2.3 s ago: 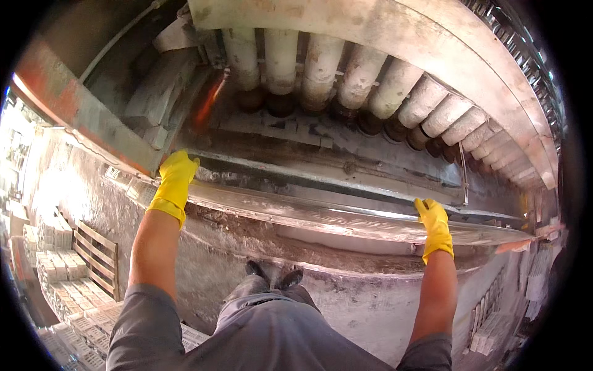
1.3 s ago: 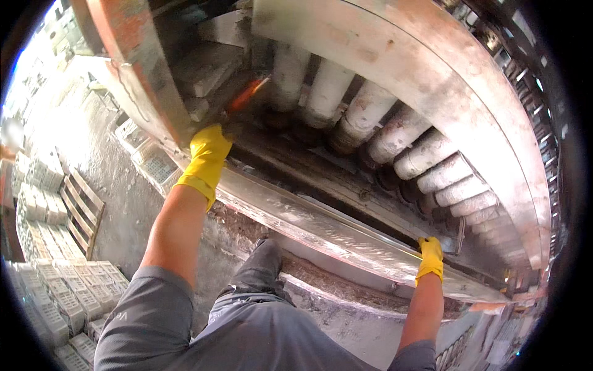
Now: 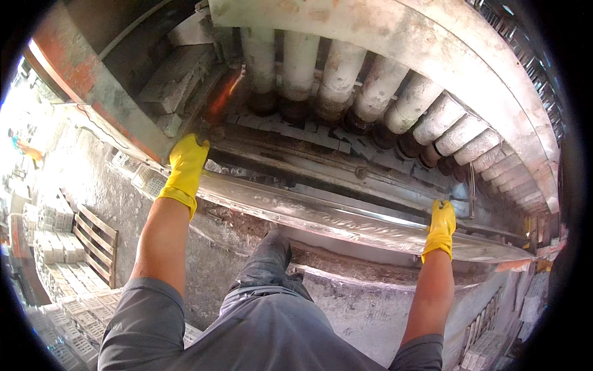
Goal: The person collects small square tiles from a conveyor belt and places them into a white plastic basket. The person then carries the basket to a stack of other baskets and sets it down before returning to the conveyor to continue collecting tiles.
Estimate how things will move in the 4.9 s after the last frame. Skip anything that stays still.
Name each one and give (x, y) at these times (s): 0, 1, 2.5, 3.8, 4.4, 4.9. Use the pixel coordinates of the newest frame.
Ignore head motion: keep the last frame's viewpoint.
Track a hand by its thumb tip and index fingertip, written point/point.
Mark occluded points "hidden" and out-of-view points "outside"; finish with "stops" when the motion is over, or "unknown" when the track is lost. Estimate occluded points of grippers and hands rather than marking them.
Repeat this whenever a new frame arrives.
small pale square tile: hidden hidden hidden (199, 229) (109, 165) hidden
left hand: (206, 140)/(195, 139) (220, 134)/(209, 130) (213, 143)/(213, 146) (194, 238)/(194, 239) (109, 172)/(111, 159) (205, 175)/(208, 152)
right hand: (437, 200)/(443, 202) (404, 208)/(404, 202) (402, 224)/(405, 219) (408, 206)/(412, 203) (407, 209)/(411, 200) (394, 200)/(403, 202)

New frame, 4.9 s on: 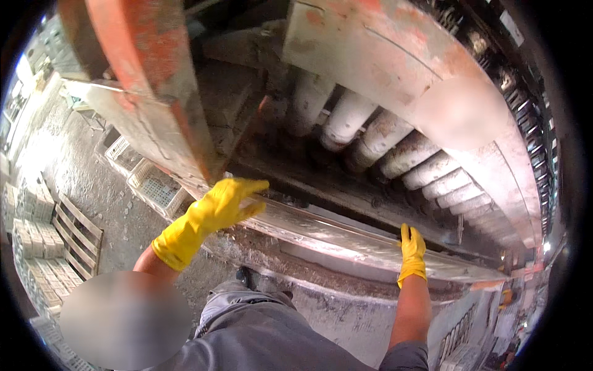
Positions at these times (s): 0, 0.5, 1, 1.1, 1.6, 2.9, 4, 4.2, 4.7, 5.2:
left hand: (260, 206)/(265, 182) (275, 144)/(270, 142) (262, 121)/(256, 122) (265, 124)/(258, 125) (258, 127)/(251, 130) (210, 299)/(210, 295) (270, 252)/(262, 231) (257, 232)/(244, 218) (229, 216)/(215, 209) (227, 212)/(212, 206)
right hand: (402, 229)/(407, 230) (409, 235)/(408, 239) (406, 260)/(402, 261) (405, 267)/(403, 266) (405, 279)/(400, 282) (390, 285)/(400, 281) (404, 266)/(408, 261) (427, 277)/(430, 273) (438, 272)/(444, 268) (441, 267)/(451, 262)

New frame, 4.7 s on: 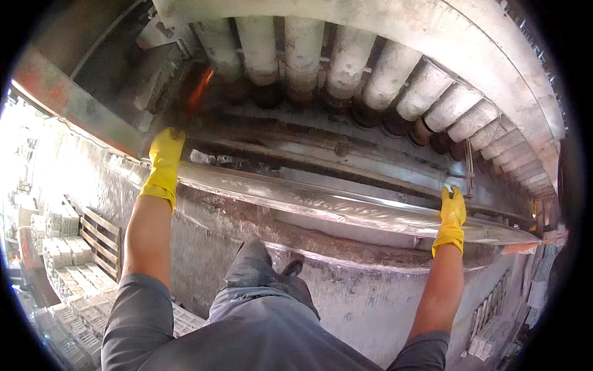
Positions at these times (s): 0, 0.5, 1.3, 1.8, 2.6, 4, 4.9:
right hand: (445, 188)/(454, 186) (449, 183)/(463, 178) (445, 178)/(455, 182) (441, 183)/(457, 185) (440, 191)/(453, 192) stops

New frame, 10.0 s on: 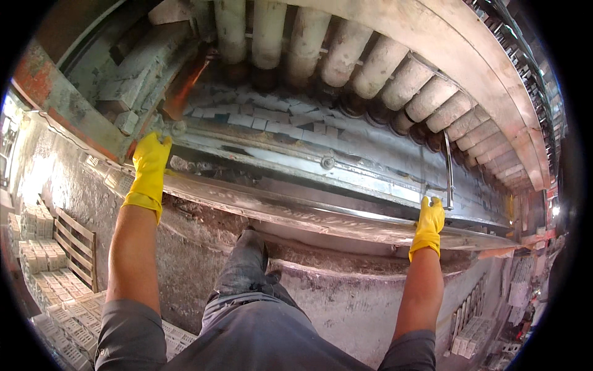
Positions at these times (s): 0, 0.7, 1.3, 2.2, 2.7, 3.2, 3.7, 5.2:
left hand: (168, 137)/(157, 134) (169, 134)/(157, 132) (169, 131)/(159, 131) (173, 125)/(161, 123) (167, 132)/(157, 131) (164, 136)/(155, 137) stops
right hand: (427, 197)/(433, 199) (426, 194)/(433, 196) (427, 192)/(433, 194) (425, 185)/(433, 188) (422, 190)/(429, 193) (419, 194)/(427, 197) stops

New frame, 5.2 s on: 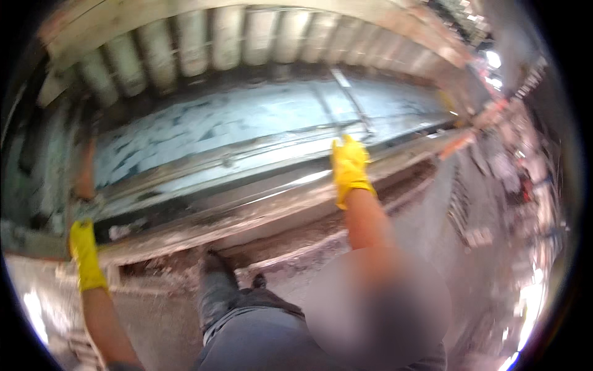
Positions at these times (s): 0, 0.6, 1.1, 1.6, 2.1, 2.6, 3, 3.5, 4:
left hand: (88, 216)/(82, 218) (89, 213)/(81, 216) (88, 212)/(80, 215) (86, 209)/(79, 213) (83, 206)/(78, 211) (83, 204)/(77, 210) (84, 202)/(77, 209) (85, 207)/(79, 213) (86, 211)/(79, 215)
right hand: (335, 140)/(346, 140) (340, 136)/(350, 135) (342, 135)/(351, 135) (339, 131)/(347, 130) (338, 128)/(347, 127) (335, 124)/(344, 125) (338, 126)/(347, 123) (340, 130)/(349, 129) (340, 132)/(349, 131)

